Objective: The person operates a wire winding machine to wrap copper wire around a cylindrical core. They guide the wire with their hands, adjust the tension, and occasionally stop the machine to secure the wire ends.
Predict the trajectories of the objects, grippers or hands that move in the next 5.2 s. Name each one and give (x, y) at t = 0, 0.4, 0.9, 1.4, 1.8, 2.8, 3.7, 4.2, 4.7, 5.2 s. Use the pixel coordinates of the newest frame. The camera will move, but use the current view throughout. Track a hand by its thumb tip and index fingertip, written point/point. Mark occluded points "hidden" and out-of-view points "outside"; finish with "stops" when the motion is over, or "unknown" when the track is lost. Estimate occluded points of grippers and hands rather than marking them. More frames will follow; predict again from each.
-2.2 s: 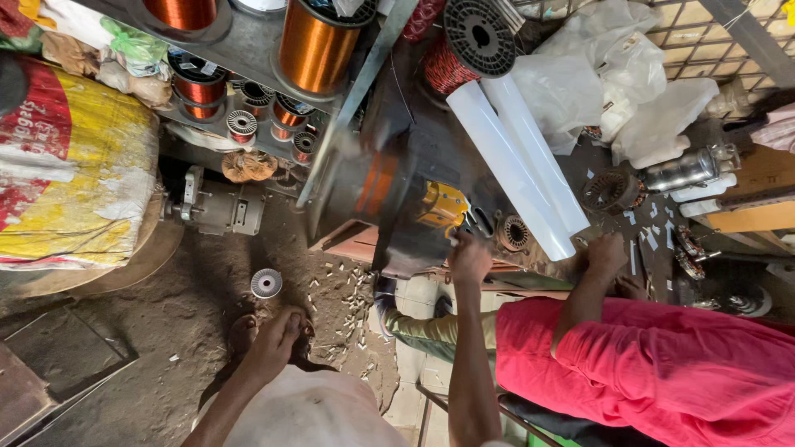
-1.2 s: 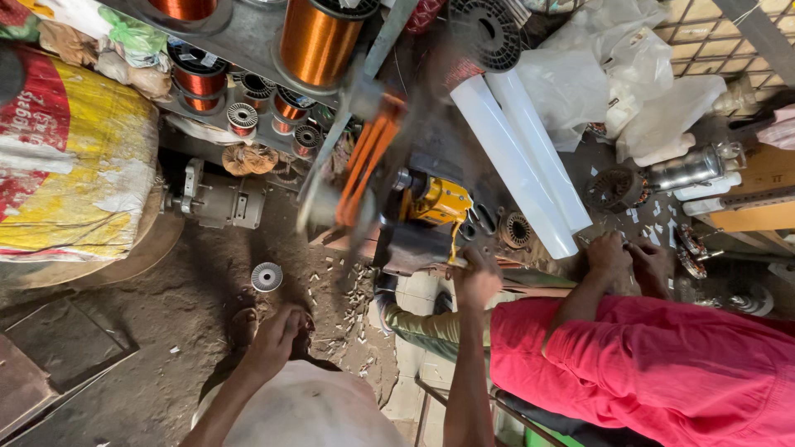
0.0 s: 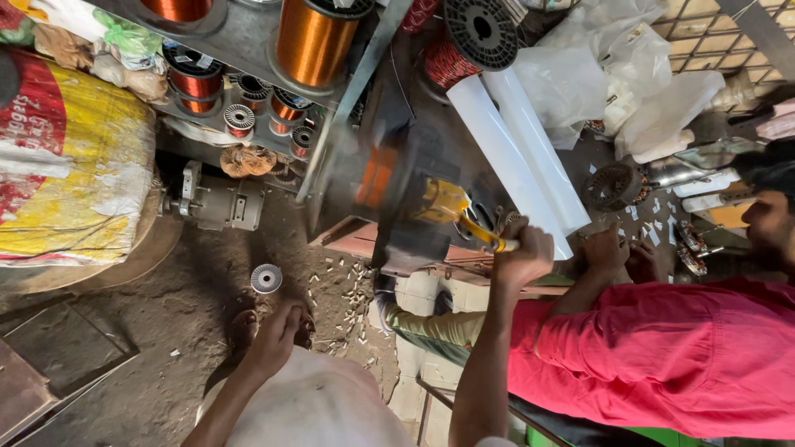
yellow hand crank: (484, 236) (473, 186) (470, 251) (474, 184) (450, 244) (449, 242) (464, 217) (477, 244) (467, 188) (465, 254)
two-bobbin winding frame with copper coil: (375, 176) (382, 160) (382, 160) (379, 177) (377, 160) (361, 160) (367, 171) (359, 164) (363, 168) (366, 185)
right hand: (514, 222)/(510, 243) (476, 188)/(481, 177) (498, 245)/(489, 266) (481, 181)/(487, 174) (462, 247)/(460, 248) (451, 249)/(452, 245) (460, 212)/(466, 205) (512, 230)/(500, 250) (471, 188)/(474, 179) (498, 246)/(489, 267)

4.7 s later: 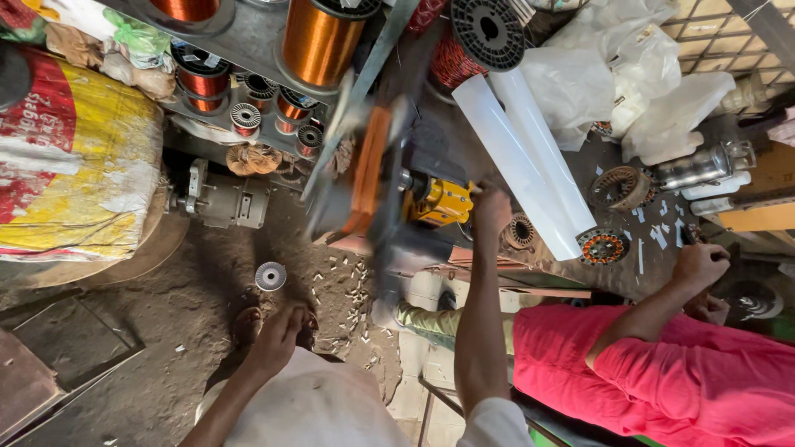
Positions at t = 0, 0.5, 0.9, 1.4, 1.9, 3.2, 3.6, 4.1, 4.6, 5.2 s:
yellow hand crank: (473, 190) (471, 255) (490, 194) (454, 241) (499, 205) (486, 185) (459, 232) (497, 223) (467, 213) (493, 221)
two-bobbin winding frame with copper coil: (369, 169) (372, 186) (370, 169) (369, 168) (371, 189) (371, 163) (369, 163) (368, 173) (370, 165) (366, 191)
right hand: (477, 190)/(480, 180) (504, 247)/(494, 268) (507, 177)/(509, 180) (465, 254)/(463, 252) (524, 187)/(523, 194) (493, 176)/(501, 177) (465, 246)/(461, 241) (539, 200)/(526, 216) (464, 218)/(465, 211) (535, 199)/(523, 215)

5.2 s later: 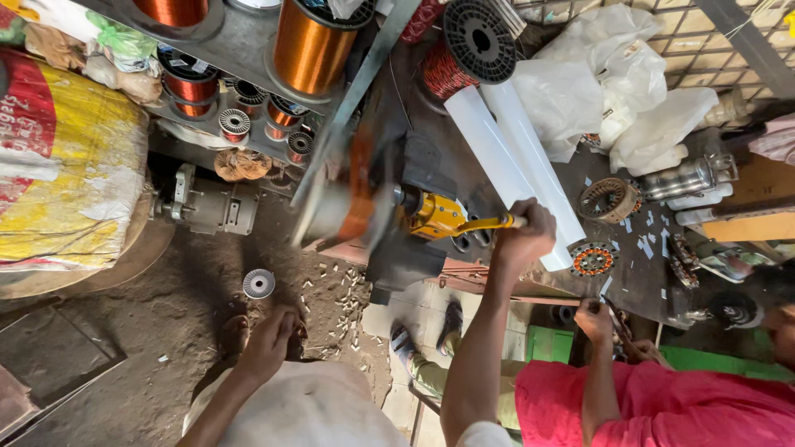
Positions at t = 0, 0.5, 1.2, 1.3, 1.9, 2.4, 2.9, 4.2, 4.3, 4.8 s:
yellow hand crank: (487, 223) (452, 227) (486, 196) (476, 187) (450, 249) (485, 240) (478, 191) (476, 256) (483, 250) (482, 195)
two-bobbin winding frame with copper coil: (358, 192) (363, 164) (359, 177) (359, 175) (360, 176) (361, 180) (358, 179) (371, 187) (372, 178) (364, 179)
left hand: (293, 320)/(296, 317) (295, 318)/(297, 318) (295, 315)/(299, 317) (296, 316)/(299, 316) (299, 301)/(302, 303) (303, 298)/(304, 295) (305, 296)/(306, 294) (301, 303)/(305, 302) stops
right hand: (529, 201)/(516, 218) (449, 231)/(457, 231) (504, 180)/(507, 182) (484, 176)/(492, 179) (451, 257)/(451, 254) (523, 224)/(520, 250) (482, 181)/(492, 180) (521, 251)/(510, 273) (532, 236)/(520, 260) (491, 182)/(500, 186)

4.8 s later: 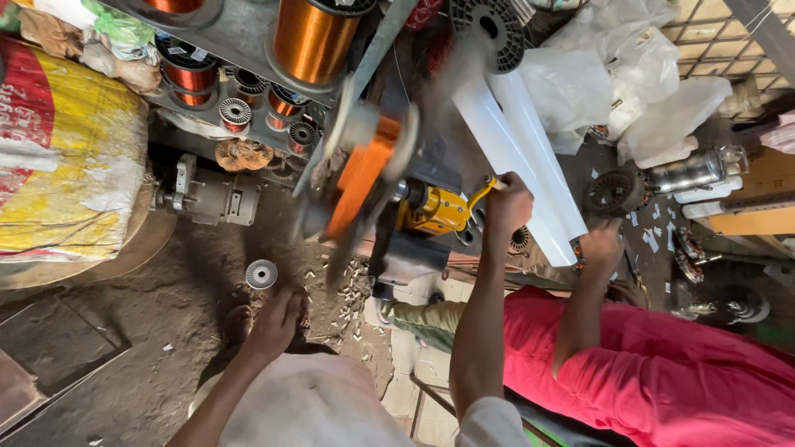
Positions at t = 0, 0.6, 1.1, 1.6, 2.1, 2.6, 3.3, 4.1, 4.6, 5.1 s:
yellow hand crank: (482, 190) (450, 242) (484, 235) (470, 188) (448, 251) (465, 256) (488, 201) (472, 210) (466, 220) (462, 230)
two-bobbin winding frame with copper coil: (364, 174) (361, 158) (362, 169) (363, 169) (364, 159) (362, 161) (375, 181) (379, 172) (377, 165) (370, 166)
left hand: (300, 297)/(303, 295) (295, 299)/(299, 295) (296, 299)/(300, 300) (295, 300)/(297, 300) (295, 298)/(299, 299) (295, 297)/(300, 293) (299, 293)/(303, 296) (313, 283)/(315, 286) (314, 281)/(317, 282) (317, 278)/(320, 276)
right hand: (492, 177)/(500, 182) (462, 245)/(459, 246) (535, 213)/(521, 237) (476, 190)/(482, 182) (462, 247)/(461, 261) (483, 251)/(486, 266) (500, 180)/(510, 197) (466, 197)/(471, 201) (453, 218)/(464, 215) (446, 219)/(459, 213)

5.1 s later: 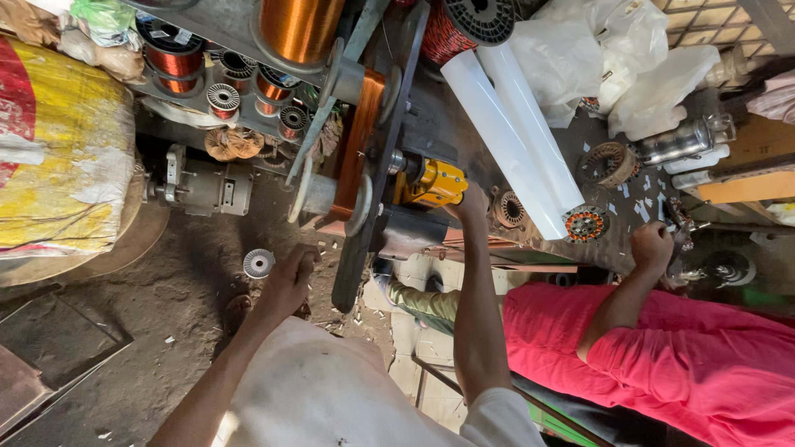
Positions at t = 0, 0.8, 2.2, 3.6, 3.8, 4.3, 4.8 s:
yellow hand crank: (455, 205) (456, 182) stops
two-bobbin winding frame with copper coil: (359, 145) (363, 145) (288, 214) (325, 180) (311, 187) (329, 179) (369, 143)
short thin tie wire: hidden hidden hidden (410, 87) (410, 87) (467, 50) outside
left hand: (312, 258)/(315, 256) (308, 298)/(312, 299) unknown
right hand: (438, 196)/(451, 190) (364, 273)/(366, 262) (463, 191)/(461, 179) (467, 149)/(465, 141) (428, 107)/(426, 97) (376, 96)/(383, 92) (543, 21)/(545, 26)

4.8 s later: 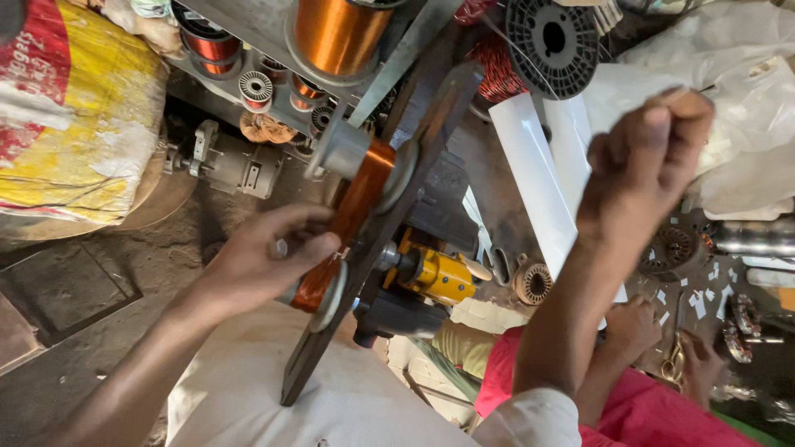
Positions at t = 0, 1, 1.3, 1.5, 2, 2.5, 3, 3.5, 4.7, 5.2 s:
two-bobbin winding frame with copper coil: (348, 223) (340, 253) (336, 258) (340, 252) (334, 244) stops
short thin tie wire: (696, 92) (288, 284) (302, 269) (304, 263) (315, 266) (305, 275) (301, 259) (314, 254) (309, 264) (307, 275)
left hand: (330, 249)/(330, 219) (342, 276)/(330, 236) (324, 258)/(334, 232) (327, 263)/(342, 239) (304, 264)/(318, 251) (321, 278)/(324, 258) (301, 264)/(311, 242) (311, 263)/(313, 246) (318, 261)/(315, 248) (325, 269)/(324, 251)
right hand: (633, 117)/(635, 121) (351, 283)/(346, 258) (346, 282)/(342, 258) (347, 278)/(344, 257) (358, 286)/(361, 260) (338, 286)/(335, 260) (336, 277)/(333, 254) (356, 270)/(349, 241) (335, 267)/(334, 247) (343, 271)/(344, 261)

